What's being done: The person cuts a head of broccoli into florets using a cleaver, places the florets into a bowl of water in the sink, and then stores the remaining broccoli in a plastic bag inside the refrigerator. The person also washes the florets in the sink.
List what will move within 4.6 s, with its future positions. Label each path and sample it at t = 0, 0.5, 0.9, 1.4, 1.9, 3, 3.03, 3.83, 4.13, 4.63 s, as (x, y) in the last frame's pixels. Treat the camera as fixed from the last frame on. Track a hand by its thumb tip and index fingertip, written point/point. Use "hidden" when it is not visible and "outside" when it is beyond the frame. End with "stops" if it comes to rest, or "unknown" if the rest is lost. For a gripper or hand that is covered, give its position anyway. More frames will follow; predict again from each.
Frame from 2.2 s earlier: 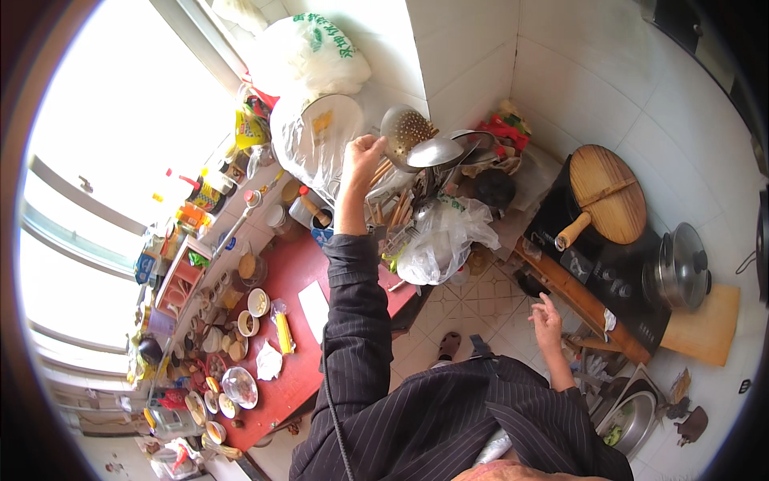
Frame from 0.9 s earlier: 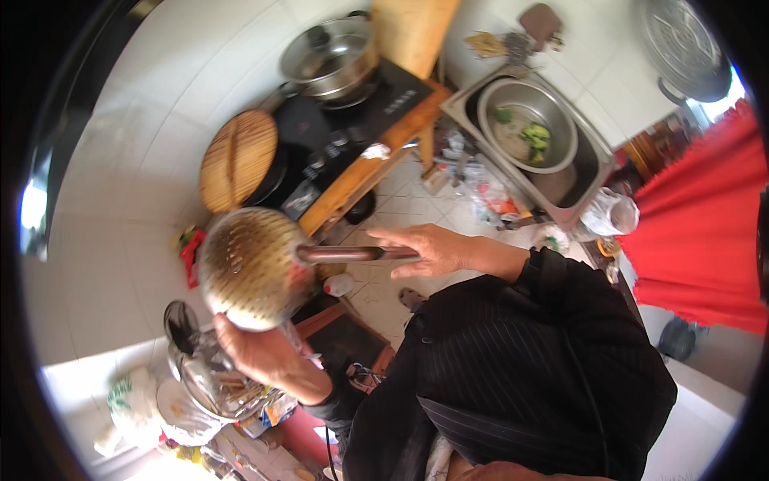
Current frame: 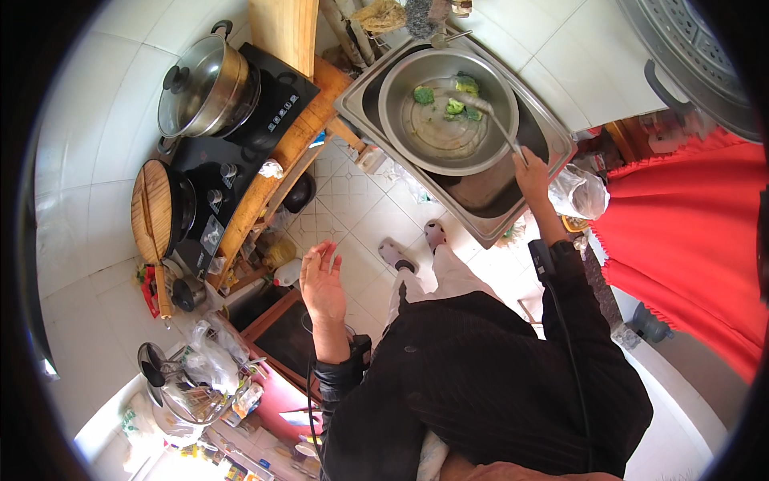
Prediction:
perforated metal skimmer ladle: (478, 105) (464, 110) (465, 127) (465, 112) (466, 98) (484, 95) (484, 100) (493, 93) (448, 118) (480, 85)
bunch of broccoli florets: (454, 101) (436, 120) (427, 104) (434, 114) (431, 116) (461, 109) (460, 109) (453, 107) (426, 133) (443, 112)
left hand: (313, 257)/(318, 248) (320, 262)/(327, 256) (326, 258)/(331, 252) (324, 265)/(330, 259) (324, 272)/(330, 266) (331, 275)/(336, 269) (331, 275)/(337, 269) (332, 276)/(338, 271) (333, 279)/(338, 273) (336, 282)/(340, 277)
right hand: (515, 154)/(520, 152) (511, 151)/(509, 153) (508, 163)/(509, 161) (503, 154)/(499, 157) (492, 133)/(490, 135) (518, 138)/(522, 138) (514, 141)/(517, 141) (517, 140)/(518, 141) (499, 164)/(497, 163) (502, 126)/(503, 128)

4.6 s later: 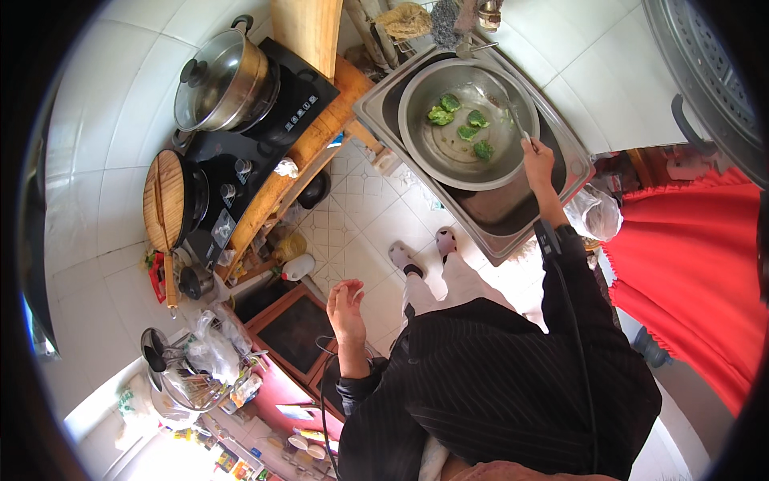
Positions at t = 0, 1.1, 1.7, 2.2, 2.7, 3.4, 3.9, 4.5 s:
perforated metal skimmer ladle: (502, 99) (491, 118) (471, 142) (506, 105) (454, 137) (491, 115) (477, 152) (485, 126)
bunch of broccoli florets: (463, 123) (467, 143) (445, 152) (466, 118) (455, 151) (463, 123) (467, 138) (452, 130)
right hand: (521, 142)/(523, 144) (530, 168)/(532, 165) (525, 191)/(521, 192) (535, 160)/(536, 157) (507, 180)/(505, 179) (505, 147)/(508, 145) (530, 182)/(533, 177) (524, 174)/(519, 176)

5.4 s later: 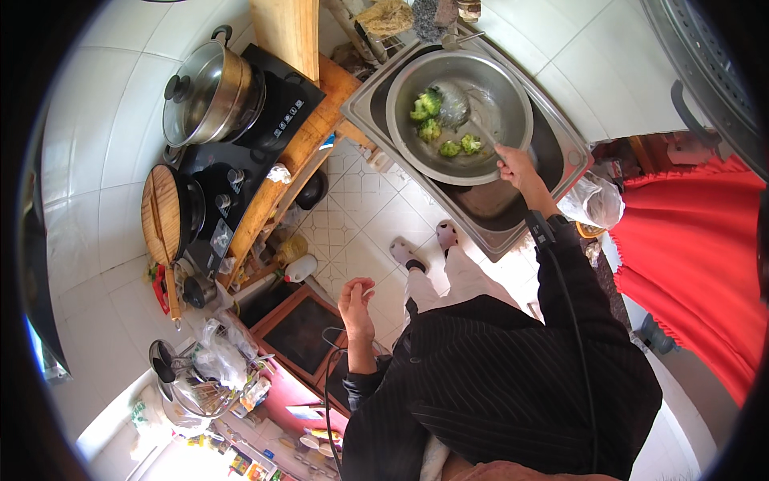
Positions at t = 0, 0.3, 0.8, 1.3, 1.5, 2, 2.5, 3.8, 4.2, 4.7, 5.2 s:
perforated metal skimmer ladle: (457, 109) (465, 129) (487, 100) (473, 128) (460, 145) (490, 95) (452, 158) (447, 108) (463, 103) hidden hidden
bunch of broccoli florets: (435, 123) (443, 148) (464, 133) (450, 146) (440, 149) (454, 137) (453, 139) (457, 123) (434, 117) stops
left hand: (356, 284)/(362, 280) (353, 285)/(359, 281) (356, 281)/(361, 277) (357, 278)/(364, 274) (360, 276)/(366, 271) (361, 278)/(368, 274) (360, 279)/(366, 275) (358, 336)/(364, 331) (360, 373)/(365, 371) (361, 363)/(366, 357) (373, 437)/(367, 427)
right hand: (497, 147)/(496, 152) (523, 169)/(519, 169) (535, 152)/(536, 147) (525, 178)/(521, 180) (521, 190)/(519, 187) (523, 143)/(523, 144) (516, 191)/(516, 186) (494, 154)/(492, 157) (495, 146)/(497, 148) (498, 133)/(494, 137) (419, 171)/(428, 155)

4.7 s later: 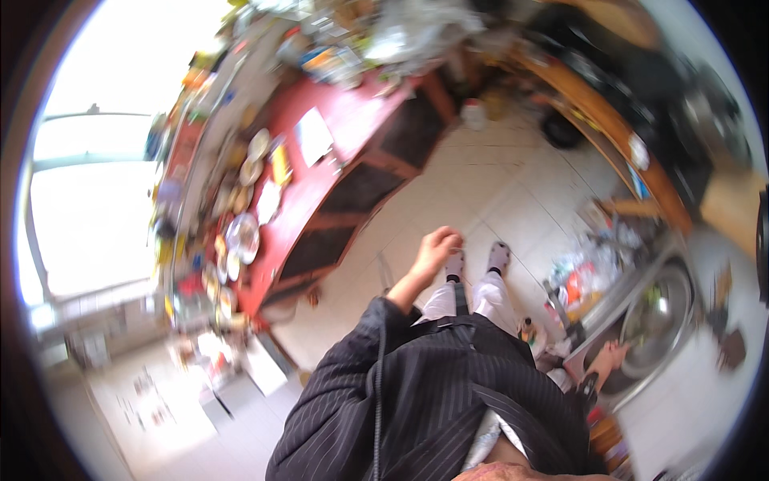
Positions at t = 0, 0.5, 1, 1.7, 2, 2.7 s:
left hand: (455, 237)/(461, 241) (343, 266)/(352, 251) (262, 378)/(262, 353) (248, 408)/(247, 395) (247, 411)/(246, 406) (225, 406)/(224, 402)
right hand: (628, 340)/(624, 335) (627, 288)/(634, 295) (323, 289)/(319, 285) (259, 355)/(262, 352) (251, 366)/(253, 363) (205, 397)/(204, 397)

